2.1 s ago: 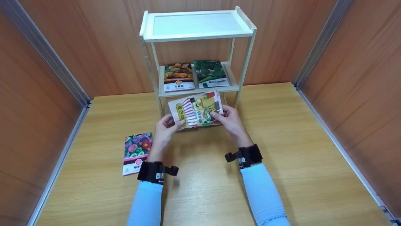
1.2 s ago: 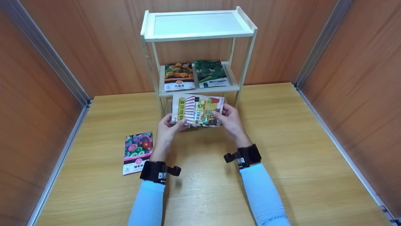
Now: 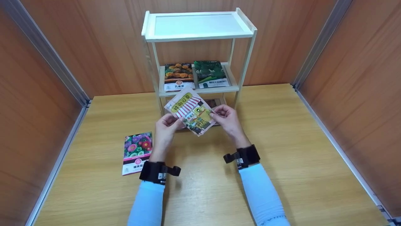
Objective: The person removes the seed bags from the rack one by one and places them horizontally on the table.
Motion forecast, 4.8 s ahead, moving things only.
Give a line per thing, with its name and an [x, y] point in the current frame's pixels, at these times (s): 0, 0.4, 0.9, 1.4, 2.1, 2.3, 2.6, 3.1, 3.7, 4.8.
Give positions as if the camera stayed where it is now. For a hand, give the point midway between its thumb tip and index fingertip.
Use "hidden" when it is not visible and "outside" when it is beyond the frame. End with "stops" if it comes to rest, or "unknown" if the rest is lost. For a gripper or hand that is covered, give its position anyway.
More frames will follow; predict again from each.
pink seed packet with striped awning illustration: [192, 112] [192, 114] [195, 114] [189, 120] [167, 146] [167, 150] [165, 152] stops
left hand: [179, 117] [181, 119] [178, 117] [173, 121] [152, 147] [152, 152] [150, 154] [147, 153] [147, 152] [146, 145]
right hand: [209, 114] [206, 116] [204, 118] [198, 121] [176, 144] [175, 148] [175, 152] [173, 151] stops

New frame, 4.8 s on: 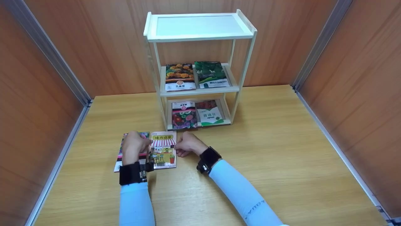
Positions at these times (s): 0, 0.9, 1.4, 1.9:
left hand: [146, 144] [165, 112] [179, 98] [184, 78]
right hand: [173, 150] [198, 110] [201, 97] [193, 78]

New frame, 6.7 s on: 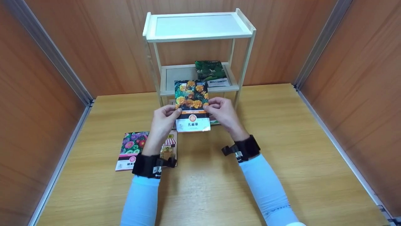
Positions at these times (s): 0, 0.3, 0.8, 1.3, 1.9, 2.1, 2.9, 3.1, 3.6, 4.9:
orange marigold seed packet: [192, 105] [191, 115] [190, 125] [190, 131] [189, 141] [189, 143] [190, 146] stops
left hand: [177, 109] [177, 118] [175, 126] [174, 133] [173, 142] [174, 144] [174, 147] stops
right hand: [202, 105] [201, 113] [200, 123] [198, 130] [198, 139] [197, 141] [199, 146] stops

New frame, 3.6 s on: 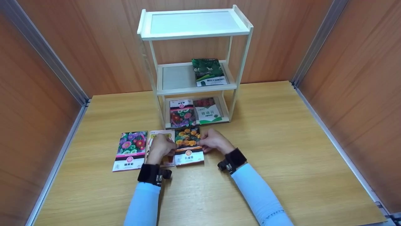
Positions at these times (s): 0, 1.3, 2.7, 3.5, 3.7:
left hand: [172, 147] [171, 146] [171, 144] [189, 111] [190, 96]
right hand: [196, 144] [195, 145] [197, 143] [202, 107] [202, 91]

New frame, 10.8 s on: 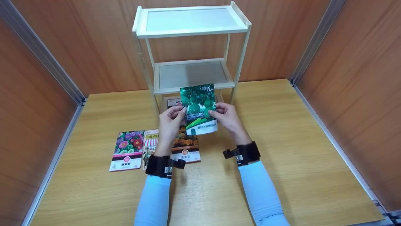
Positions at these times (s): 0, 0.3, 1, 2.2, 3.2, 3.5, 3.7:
dark green cucumber seed packet: [199, 109] [198, 111] [205, 124] [210, 139] [212, 143] stops
left hand: [182, 108] [182, 111] [189, 122] [194, 138] stops
right hand: [207, 110] [208, 111] [213, 123] [217, 139] stops

